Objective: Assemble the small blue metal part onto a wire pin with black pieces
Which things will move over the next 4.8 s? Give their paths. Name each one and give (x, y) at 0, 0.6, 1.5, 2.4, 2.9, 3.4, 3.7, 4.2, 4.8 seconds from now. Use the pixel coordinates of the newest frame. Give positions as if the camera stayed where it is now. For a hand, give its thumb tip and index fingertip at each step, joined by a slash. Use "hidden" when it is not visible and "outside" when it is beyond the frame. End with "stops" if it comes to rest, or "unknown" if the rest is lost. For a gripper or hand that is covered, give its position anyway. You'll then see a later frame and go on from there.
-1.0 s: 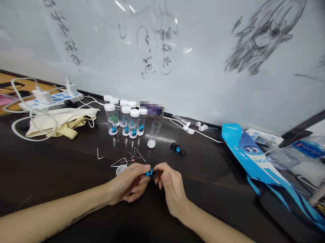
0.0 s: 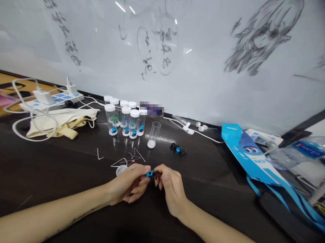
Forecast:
small blue metal part with black pieces and wire pin: (150, 174) (150, 174) (150, 174) (150, 173) (150, 173) (150, 173) (150, 173) (152, 176) (155, 180)
left hand: (151, 164)/(142, 183) (151, 164)/(142, 183) (151, 164)/(142, 183) (151, 164)/(141, 182) (150, 164)/(141, 182) (151, 164)/(142, 182) (151, 164)/(142, 182) (153, 168)/(144, 185) (156, 175)/(144, 190)
right hand: (164, 172)/(155, 184) (164, 172)/(153, 181) (164, 172)/(153, 178) (166, 170)/(154, 176) (166, 172)/(154, 174) (165, 173)/(153, 176) (164, 171)/(154, 177) (155, 174)/(155, 184) (156, 173)/(162, 189)

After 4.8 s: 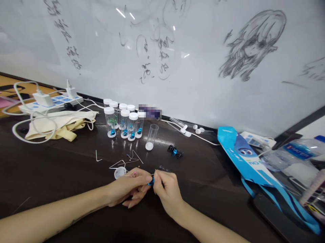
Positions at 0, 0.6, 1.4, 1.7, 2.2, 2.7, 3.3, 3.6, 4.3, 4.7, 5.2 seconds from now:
small blue metal part with black pieces and wire pin: (152, 181) (151, 175) (149, 173) (149, 175) (148, 175) (149, 175) (150, 176) (150, 177) (150, 173) stops
left hand: (153, 176)/(142, 191) (150, 166)/(143, 184) (149, 166)/(142, 183) (149, 168)/(141, 185) (149, 167)/(142, 185) (150, 167)/(144, 184) (150, 167)/(143, 184) (151, 169)/(144, 185) (150, 167)/(144, 182) stops
right hand: (154, 174)/(159, 190) (159, 171)/(153, 176) (153, 175)/(150, 173) (153, 172)/(152, 182) (153, 172)/(150, 177) (152, 173)/(150, 177) (153, 172)/(151, 178) (154, 170)/(153, 183) (152, 175)/(151, 175) (152, 171)/(152, 183) (154, 170)/(153, 186)

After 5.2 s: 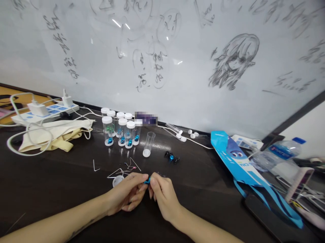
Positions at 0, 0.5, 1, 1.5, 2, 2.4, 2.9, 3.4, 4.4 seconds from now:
right hand: (151, 177)/(151, 194) (149, 179)/(148, 187) (148, 181)/(149, 177) (151, 177)/(150, 190) (156, 176)/(149, 186) (156, 177)/(149, 179) (149, 180)/(149, 186) (149, 178)/(151, 191) (156, 176)/(149, 179)

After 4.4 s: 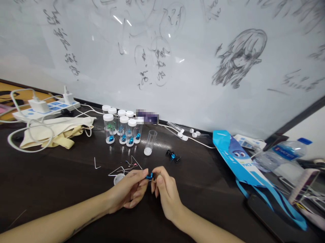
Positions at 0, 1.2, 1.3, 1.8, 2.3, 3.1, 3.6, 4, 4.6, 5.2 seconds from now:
right hand: (158, 175)/(150, 177) (152, 176)/(149, 181) (152, 176)/(149, 181) (153, 176)/(152, 188) (158, 174)/(153, 191) (157, 174)/(151, 177) (157, 175)/(150, 182) (157, 175)/(150, 178) (157, 175)/(151, 173) (158, 175)/(151, 173)

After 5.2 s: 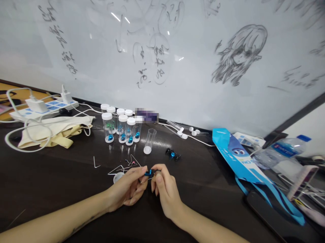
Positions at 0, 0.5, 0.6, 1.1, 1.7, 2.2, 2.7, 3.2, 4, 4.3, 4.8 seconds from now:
small blue metal part with black pieces and wire pin: (150, 173) (150, 174) (150, 174) (150, 173) (150, 173) (150, 173) (150, 172) (151, 177) (146, 179) (146, 175) (144, 173)
left hand: (145, 165)/(143, 182) (145, 165)/(143, 182) (145, 165)/(143, 182) (145, 165)/(144, 182) (145, 165)/(143, 182) (145, 165)/(144, 183) (145, 165)/(143, 182) (150, 171)/(145, 187) (151, 182)/(151, 178) (149, 177)/(151, 176) (147, 171)/(151, 174)
right hand: (157, 173)/(151, 172) (157, 174)/(150, 171) (157, 174)/(150, 172) (157, 173)/(151, 170) (158, 174)/(150, 172) (158, 173)/(151, 173) (159, 173)/(152, 169) (152, 174)/(154, 187) (152, 174)/(152, 189) (152, 175)/(147, 190) (155, 171)/(147, 188)

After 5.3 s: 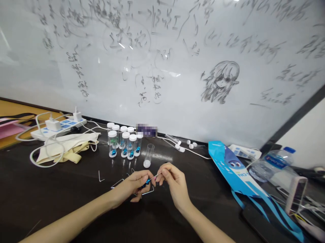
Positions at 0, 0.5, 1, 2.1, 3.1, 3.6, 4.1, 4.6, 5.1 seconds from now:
small blue metal part with black pieces and wire pin: (148, 181) (154, 142) (151, 151) (147, 152) (151, 162) (156, 179) (156, 179) (158, 183) (160, 181)
open clear plastic tube with white base: (149, 156) (149, 156) hidden (147, 149) (150, 157) (156, 173) (156, 173) (161, 175) (162, 174)
small L-shaped hex key: (149, 192) (149, 192) (149, 192) hidden hidden (163, 157) hidden hidden hidden
left hand: (151, 175)/(154, 185) (156, 156)/(153, 148) (156, 154)/(158, 145) (151, 141)/(149, 132) (153, 150)/(150, 148) (160, 168)/(161, 161) (161, 168)/(160, 152) (165, 181)/(164, 171) (163, 182)/(164, 169)
right hand: (163, 168)/(159, 174) (169, 135)/(164, 136) (165, 151)/(157, 149) (154, 197)/(146, 195) (160, 180)/(156, 181) (167, 151)/(164, 152) (184, 140)/(181, 138) (182, 154)/(182, 152) (185, 149)/(186, 147)

